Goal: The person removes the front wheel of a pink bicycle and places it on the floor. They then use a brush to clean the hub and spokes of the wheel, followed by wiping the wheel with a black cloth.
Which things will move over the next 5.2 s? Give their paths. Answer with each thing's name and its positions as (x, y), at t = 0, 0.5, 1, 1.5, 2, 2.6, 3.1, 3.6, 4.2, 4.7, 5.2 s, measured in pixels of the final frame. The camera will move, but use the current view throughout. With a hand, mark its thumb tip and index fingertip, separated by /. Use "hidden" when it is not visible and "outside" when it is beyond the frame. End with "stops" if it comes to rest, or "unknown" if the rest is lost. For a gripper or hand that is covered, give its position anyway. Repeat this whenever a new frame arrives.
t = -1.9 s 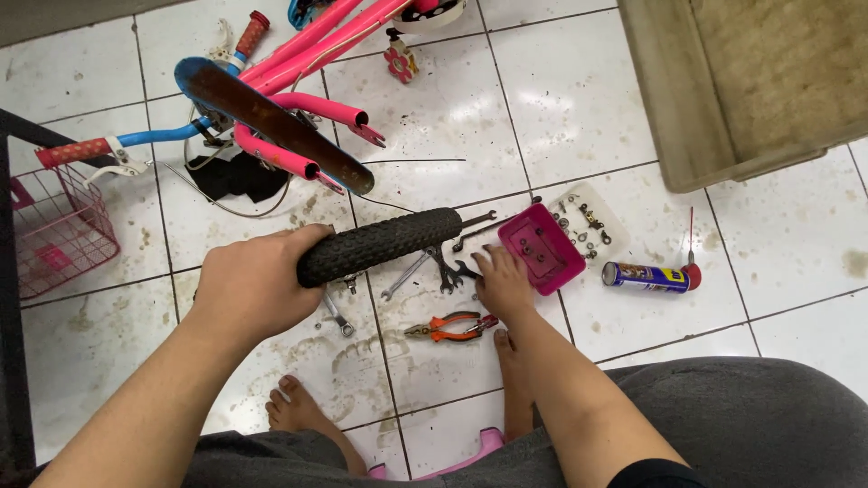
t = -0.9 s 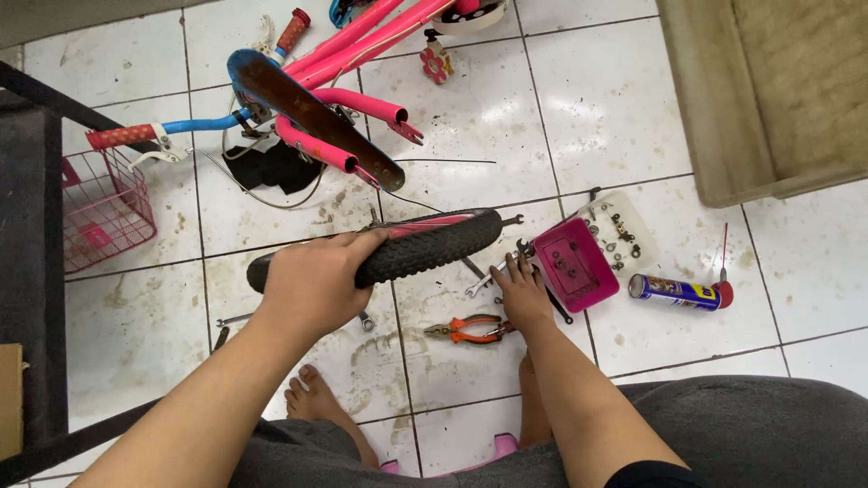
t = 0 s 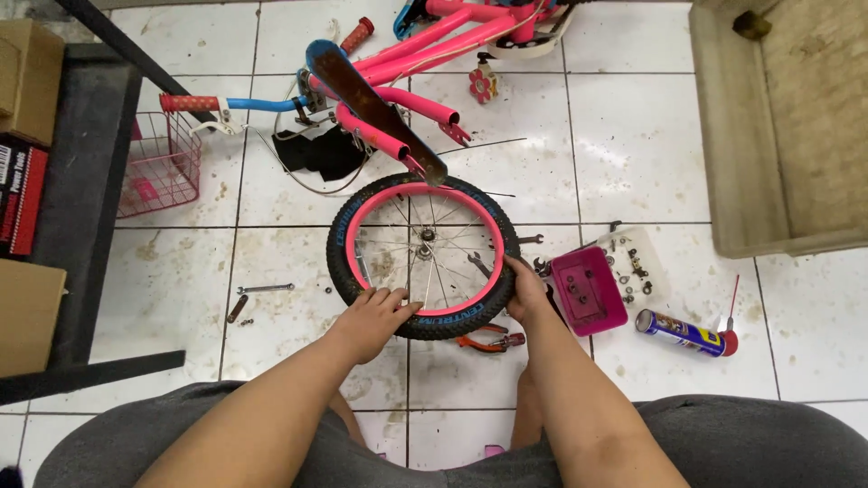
bicycle wheel with pink rim: (423, 255) (442, 254) (433, 247) (429, 247) (422, 253) (419, 244) (415, 241) (412, 248) (428, 258) (417, 254) (417, 254)
clear plastic cup: hidden hidden hidden hidden hidden outside outside (768, 486) (561, 238) (531, 201) (530, 189)
small wooden-handled brush: hidden hidden hidden hidden hidden outside outside hidden hidden hidden (552, 185)
left hand: (380, 331)/(413, 306) (329, 328)/(329, 310) (290, 372)/(297, 352) (283, 373)/(291, 361) (377, 311)/(387, 286) (397, 306)/(420, 283) (392, 307)/(416, 286) (401, 309)/(417, 290) (388, 317)/(413, 291) (367, 331)/(385, 287) (332, 307)/(333, 271)
right hand: (506, 257)/(509, 255) (508, 250)/(530, 248) (397, 281)/(391, 262) (396, 284)/(393, 271) (502, 300)/(503, 282) (586, 342)/(612, 327) (653, 395)/(677, 383) (720, 452)/(736, 452) (571, 256)/(595, 221) (541, 209)/(543, 181) (551, 193)/(559, 181)

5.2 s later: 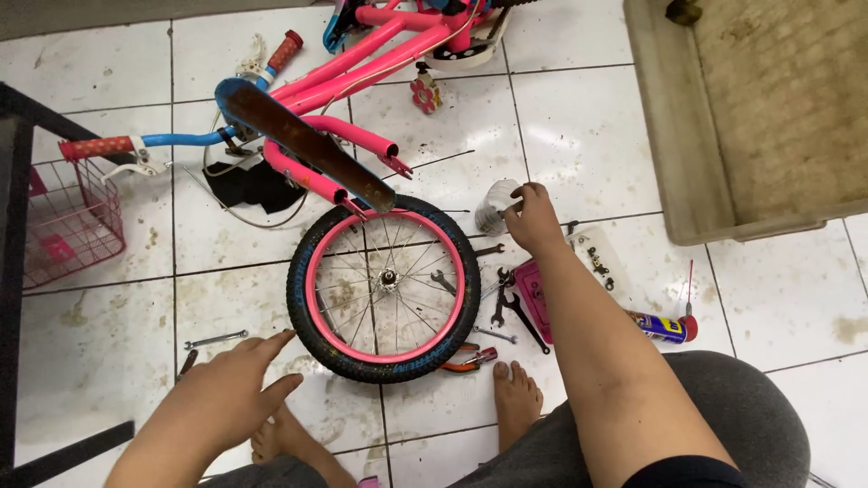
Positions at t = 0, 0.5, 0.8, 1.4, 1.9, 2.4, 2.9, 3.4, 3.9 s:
small wooden-handled brush: (510, 210) (492, 215) (491, 205) (452, 197) (308, 273) (292, 227) (272, 315) (299, 292) (333, 282)
left hand: (292, 378)/(288, 333) (298, 376)/(292, 332) (316, 372)/(311, 328) (167, 321)/(162, 262) (177, 292)/(166, 254) (149, 283)/(141, 250) (145, 287)/(140, 251) stops
right hand: (509, 210)/(514, 196) (508, 214)/(510, 208) (514, 202)/(513, 192) (486, 176)/(504, 161) (351, 248)/(360, 247) (330, 217)/(334, 214) (309, 306)/(307, 300) (338, 267)/(345, 262) (366, 253)/(373, 250)

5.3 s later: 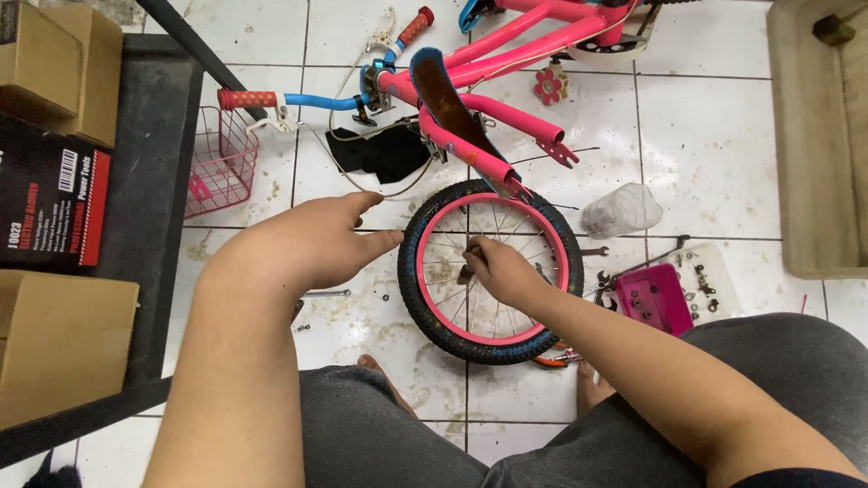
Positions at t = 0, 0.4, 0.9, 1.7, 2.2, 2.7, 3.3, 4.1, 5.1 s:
small wooden-handled brush: (469, 266) (470, 264) (473, 280) (503, 232) (512, 258) (508, 320) (503, 290) (498, 252) (511, 231)
left hand: (389, 240)/(368, 204) (387, 241)/(367, 203) (384, 239)/(365, 201) (382, 237)/(360, 204) (379, 240)/(358, 209) (396, 242)/(368, 209) (400, 244)/(374, 208) (399, 240)/(377, 208) (405, 234)/(386, 202)
right hand: (465, 260)/(466, 252) (466, 255)/(468, 250) (474, 263)/(474, 259) (501, 236)/(500, 230) (518, 258)/(518, 255) (506, 308)/(506, 308) (499, 323)/(502, 318) (505, 239)/(503, 234) (508, 225)/(506, 225)

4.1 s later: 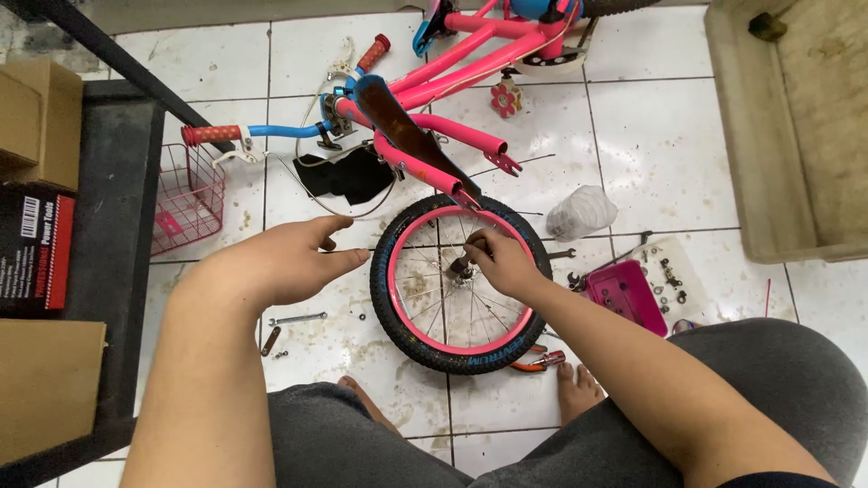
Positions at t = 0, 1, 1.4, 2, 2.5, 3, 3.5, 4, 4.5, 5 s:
small wooden-handled brush: (465, 260) (475, 240) (451, 243) (441, 247) (429, 232) (416, 243) (438, 235) (452, 216) (443, 227) (490, 215)
right hand: (470, 248)/(469, 243) (472, 233)/(470, 234) (454, 229)/(454, 226) (432, 242)/(433, 238) (429, 227)/(424, 222) (427, 234)/(423, 228) (445, 246)/(438, 237) (459, 237)/(456, 229) (449, 236)/(446, 228) (490, 231)/(491, 227)

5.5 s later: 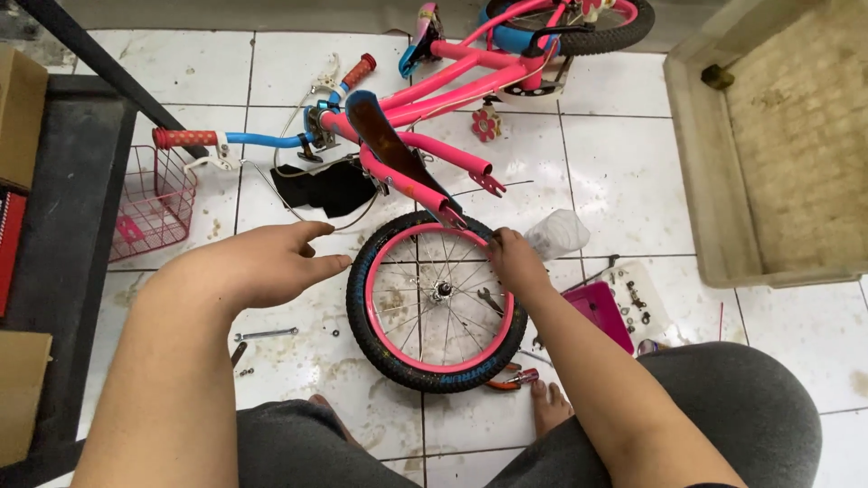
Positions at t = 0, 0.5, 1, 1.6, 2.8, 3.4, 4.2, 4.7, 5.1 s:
small wooden-handled brush: (494, 244) (502, 261) (503, 277) (508, 298) (466, 341) (459, 327) (450, 288) (462, 275) (458, 276)
left hand: (337, 261)/(318, 236) (326, 284)/(309, 251) (333, 293)/(316, 253) (330, 288)/(304, 257) (354, 286)/(329, 254) (287, 385)/(274, 351) (351, 297)/(330, 259) (357, 256)/(338, 225) (349, 264)/(329, 234)
right hand: (491, 242)/(493, 240) (508, 257)/(508, 253) (503, 282)/(501, 280) (511, 290)/(509, 290) (469, 323)/(469, 326) (468, 314)/(466, 314) (460, 287)/(458, 279) (477, 258)/(477, 256) (469, 255)/(469, 256)

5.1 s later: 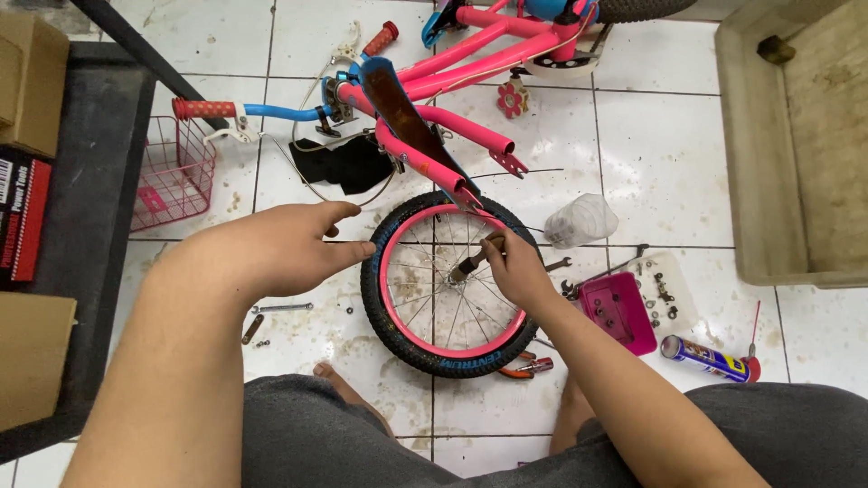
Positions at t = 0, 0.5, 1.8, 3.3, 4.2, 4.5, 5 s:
small wooden-handled brush: (473, 262) (472, 266) (471, 260) (467, 264) (458, 268) (435, 289) (468, 249)
left hand: (357, 247)/(339, 214) (352, 262)/(335, 228) (357, 269)/(345, 233) (358, 268)/(346, 231) (366, 270)/(351, 233) stops
right hand: (486, 241)/(487, 241) (486, 244)/(487, 244) (486, 240)/(487, 239) (472, 251)/(474, 252) (461, 268)/(460, 261) (434, 313)/(431, 304) (477, 252)/(476, 247)

